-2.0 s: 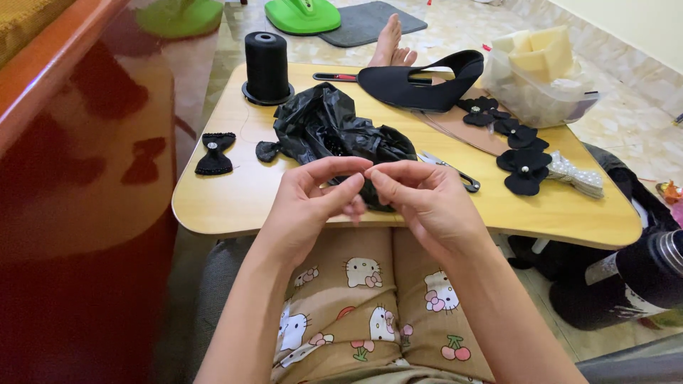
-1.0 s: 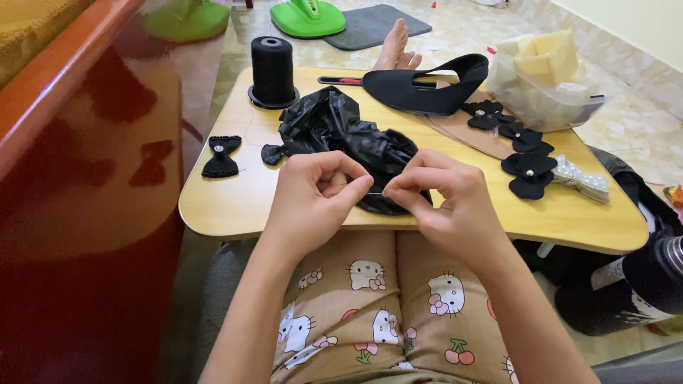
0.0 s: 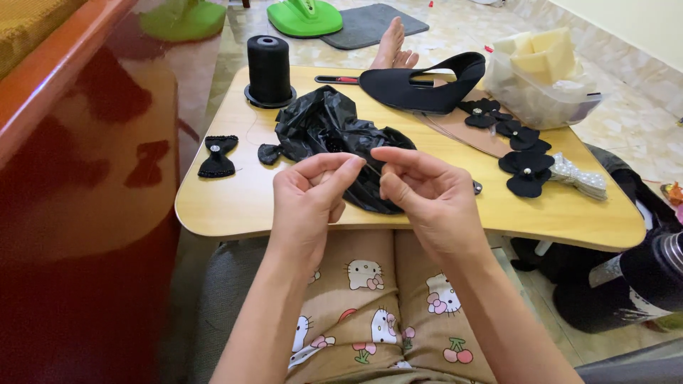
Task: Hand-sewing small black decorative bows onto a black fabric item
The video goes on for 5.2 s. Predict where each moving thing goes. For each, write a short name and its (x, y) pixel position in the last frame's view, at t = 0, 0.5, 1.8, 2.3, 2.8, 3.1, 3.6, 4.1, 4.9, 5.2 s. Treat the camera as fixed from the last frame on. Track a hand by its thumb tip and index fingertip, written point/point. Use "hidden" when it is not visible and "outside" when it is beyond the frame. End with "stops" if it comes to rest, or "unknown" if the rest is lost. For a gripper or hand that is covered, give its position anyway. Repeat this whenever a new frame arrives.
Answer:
sewing needle with black thread: (371, 169) (379, 165) (362, 203) (393, 180) (390, 167) (383, 187) (385, 190) (389, 185) (383, 190) (381, 197)
left hand: (362, 162)/(360, 157) (380, 171)/(378, 164) (355, 181)/(356, 181) (389, 197)/(401, 198) (372, 187)/(377, 188) (377, 187)/(385, 190) (378, 194)/(384, 195) (379, 196)/(387, 197) (367, 191)/(372, 191) (373, 192)/(377, 191)
right hand: (381, 175)/(381, 149) (383, 167)/(386, 154) (371, 197)/(376, 206) (392, 174)/(395, 171) (393, 166)/(393, 166) (385, 183)/(386, 188) (388, 188)/(390, 189) (392, 181)/(393, 182) (382, 188)/(387, 185) (386, 196)/(386, 196)

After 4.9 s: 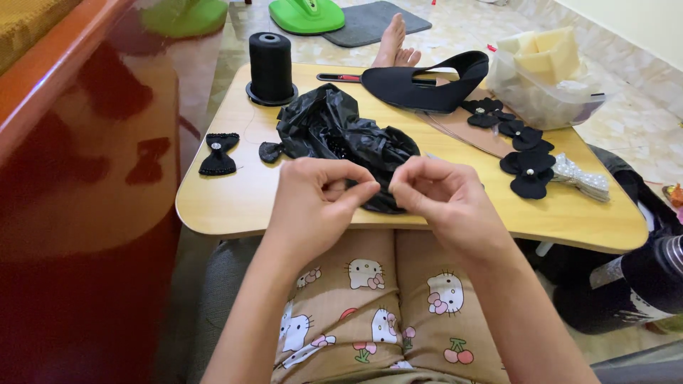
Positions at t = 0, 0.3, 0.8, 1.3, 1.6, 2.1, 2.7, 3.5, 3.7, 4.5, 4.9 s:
sewing needle with black thread: (386, 189) (384, 196) (395, 170) (458, 140) (492, 126) (417, 159) (393, 166) (380, 157) (388, 159) (392, 158) (521, 99)
left hand: (371, 190)/(375, 189) (376, 190)/(381, 190) (397, 186)/(397, 186) (381, 192)/(382, 194) (390, 197)/(393, 199) (376, 177)/(374, 163) (398, 164)/(391, 151) (374, 149)/(375, 148) (385, 153)/(384, 151) (404, 182)/(402, 183) (321, 214)/(325, 223)
right hand: (385, 187)/(390, 184) (389, 195)/(389, 194) (395, 169)/(397, 169) (454, 146)/(462, 150) (487, 136)/(484, 140) (422, 157)/(426, 165) (394, 164)/(393, 171) (388, 164)/(376, 156) (392, 162)/(382, 155) (390, 145)/(394, 150) (527, 90)/(508, 104)

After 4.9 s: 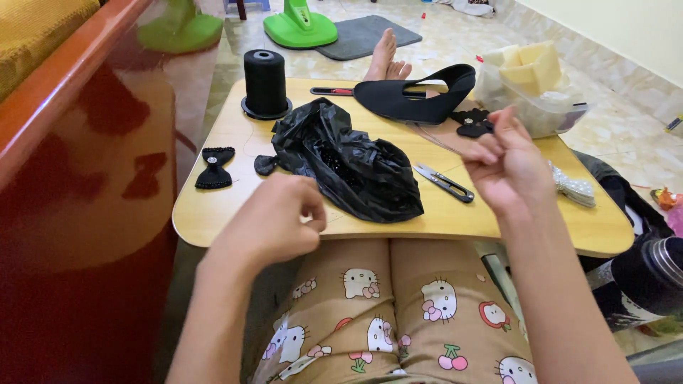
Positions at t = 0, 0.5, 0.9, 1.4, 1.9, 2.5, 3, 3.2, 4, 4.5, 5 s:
sewing needle with black thread: (505, 113) (548, 121) (535, 136) (540, 131) (360, 194) (362, 191) (366, 177) (372, 172) (410, 169) (407, 172) (382, 181)
left hand: (316, 227)/(320, 235) (266, 234)/(284, 244) (275, 207)/(272, 214) (271, 203)/(268, 210) (354, 198)/(356, 202) (349, 207)/(345, 212) (343, 200)/(341, 204) (348, 193)/(352, 194) (364, 194)/(368, 193) (360, 190)/(365, 193) (361, 189)/(363, 193)
right hand: (511, 104)/(494, 117) (547, 113)/(541, 127) (537, 131)/(528, 148) (538, 126)/(526, 145) (365, 194)/(344, 213) (367, 187)/(363, 211) (369, 175)/(369, 204) (373, 168)/(373, 203) (384, 168)/(381, 185) (379, 172)/(378, 188) (384, 172)/(386, 190)

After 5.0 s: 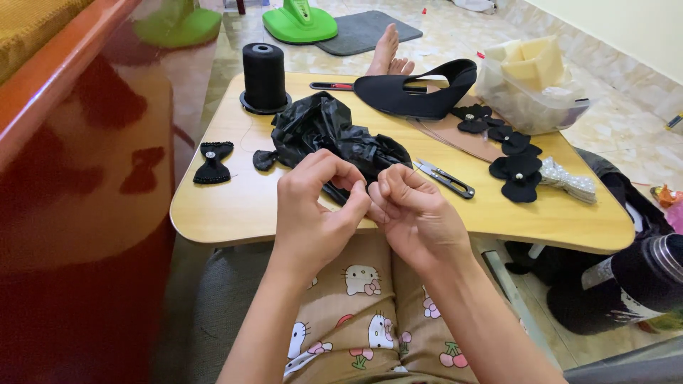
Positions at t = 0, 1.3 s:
sewing needle with black thread: (382, 177) (360, 179)
left hand: (361, 185)/(364, 189) (360, 182)/(358, 172)
right hand: (384, 168)/(386, 186) (363, 184)/(363, 185)

